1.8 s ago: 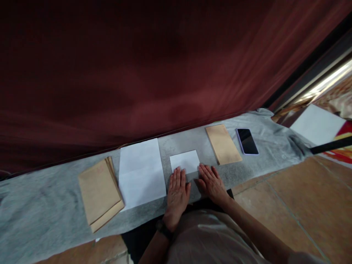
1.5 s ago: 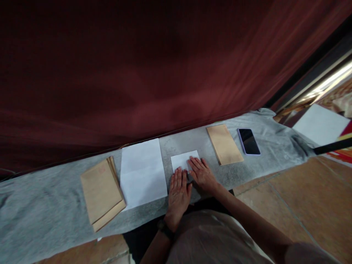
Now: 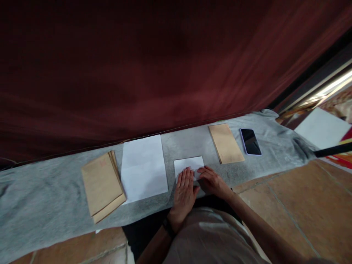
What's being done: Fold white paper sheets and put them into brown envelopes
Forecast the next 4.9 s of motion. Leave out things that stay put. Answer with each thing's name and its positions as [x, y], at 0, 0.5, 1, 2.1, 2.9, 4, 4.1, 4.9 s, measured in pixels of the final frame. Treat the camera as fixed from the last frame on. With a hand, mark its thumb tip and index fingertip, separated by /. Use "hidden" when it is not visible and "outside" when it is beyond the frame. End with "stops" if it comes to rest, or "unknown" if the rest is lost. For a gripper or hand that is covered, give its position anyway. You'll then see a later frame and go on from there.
left hand: [195, 186]/[193, 171] [192, 185]/[190, 171] [204, 180]/[202, 166] [186, 174]/[184, 162] [199, 183]/[193, 168] [205, 177]/[205, 165] [204, 173]/[204, 162] [205, 192]/[205, 176]
right hand: [204, 181]/[198, 179] [196, 183]/[196, 169] [202, 183]/[198, 169] [191, 173]/[190, 162] [199, 172]/[198, 159] [209, 189]/[202, 179] stops

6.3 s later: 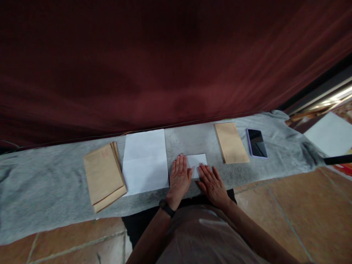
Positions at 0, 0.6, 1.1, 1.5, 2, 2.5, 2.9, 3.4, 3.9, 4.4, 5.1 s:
folded white paper sheet: [193, 166] [193, 168] [195, 159] [198, 161] [197, 170] [195, 166] stops
left hand: [190, 170]/[186, 157] [189, 175]/[184, 162] [184, 173]/[175, 161] [186, 174]/[187, 169] [183, 172]/[185, 169] [183, 162]/[184, 153] [202, 174]/[196, 161] [192, 174]/[192, 160] [191, 176]/[187, 162] [194, 189]/[191, 173] [188, 172]/[186, 161]
right hand: [200, 183]/[198, 169] [195, 160]/[192, 154] [205, 156]/[205, 157] [205, 165]/[206, 161] [210, 163]/[210, 161] [206, 168]/[208, 168] [206, 168]/[208, 169] [197, 171]/[195, 160] [200, 172]/[203, 159] [199, 175]/[199, 162] [201, 185]/[200, 170]

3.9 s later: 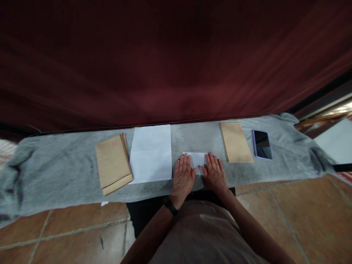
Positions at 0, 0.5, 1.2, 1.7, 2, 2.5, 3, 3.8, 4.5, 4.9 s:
folded white paper sheet: [197, 164] [197, 163] [198, 163] [201, 160] [203, 158] [200, 165] [201, 166] [200, 166] [198, 165] [198, 164]
left hand: [194, 171]/[191, 157] [196, 184]/[193, 168] [191, 167]/[190, 156] [189, 153]/[192, 154] [190, 168]/[196, 167] [194, 181]/[198, 171] [199, 176]/[197, 162] [200, 176]/[195, 162] [198, 174]/[192, 160] [192, 175]/[192, 161]
right hand: [202, 168]/[206, 155] [201, 170]/[203, 158] [202, 180]/[203, 166] [211, 170]/[214, 157] [216, 167]/[217, 154] [200, 182]/[198, 169] [206, 176]/[205, 164] [211, 160]/[210, 152] [207, 160]/[203, 153] [198, 172]/[196, 161]

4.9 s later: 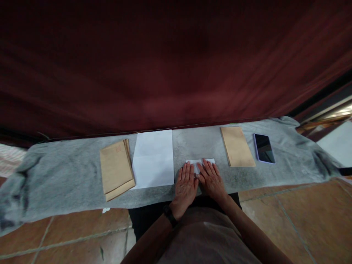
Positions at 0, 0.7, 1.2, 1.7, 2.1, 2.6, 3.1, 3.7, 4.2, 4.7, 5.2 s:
left hand: [194, 179]/[193, 166] [198, 188]/[193, 171] [201, 188]/[197, 171] [200, 189]/[197, 172] [196, 189]/[191, 172] [199, 194]/[200, 177] [197, 193]/[193, 177] [201, 188]/[202, 173] [200, 185]/[196, 170] [201, 182]/[202, 168] [198, 179]/[196, 165]
right hand: [200, 176]/[198, 165] [203, 177]/[202, 164] [205, 176]/[205, 164] [206, 185]/[204, 172] [212, 185]/[213, 170] [201, 193]/[199, 178] [211, 191]/[210, 176] [201, 186]/[200, 172] [206, 184]/[206, 170] [202, 180]/[201, 167] [205, 179]/[207, 165]

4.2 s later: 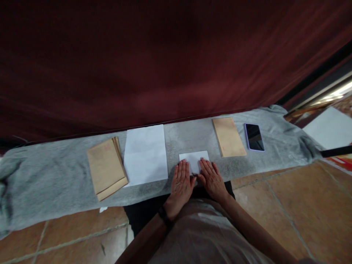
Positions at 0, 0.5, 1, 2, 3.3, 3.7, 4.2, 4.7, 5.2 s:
left hand: [193, 178]/[189, 163] [195, 174]/[195, 161] [192, 172]/[189, 159] [194, 170]/[190, 157] [185, 171]/[189, 165] [184, 159]/[183, 159] [181, 160]/[178, 149] [180, 160]/[181, 150] [194, 170]/[189, 158]
right hand: [199, 176]/[199, 162] [195, 172]/[194, 160] [198, 172]/[200, 158] [200, 169]/[200, 157] [206, 170]/[204, 158] [211, 161]/[207, 160] [207, 157]/[206, 153] [192, 166]/[190, 156] [193, 167]/[190, 157]

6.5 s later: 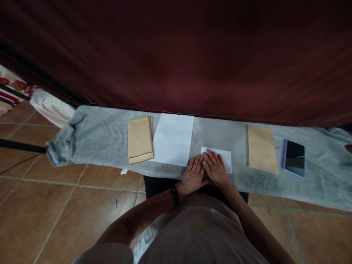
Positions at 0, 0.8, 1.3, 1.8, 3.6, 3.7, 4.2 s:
brown envelope: [140, 137] [140, 137] [140, 137] [140, 137] [177, 142] stops
left hand: [208, 182]/[205, 162] [207, 185]/[207, 170] [206, 187]/[207, 169] [202, 188]/[203, 171] [187, 149]/[188, 152] [187, 148]/[187, 151] [196, 159]/[198, 159]
right hand: [205, 164]/[203, 155] [204, 160]/[202, 151] [210, 170]/[205, 161] [212, 172]/[209, 160] stops

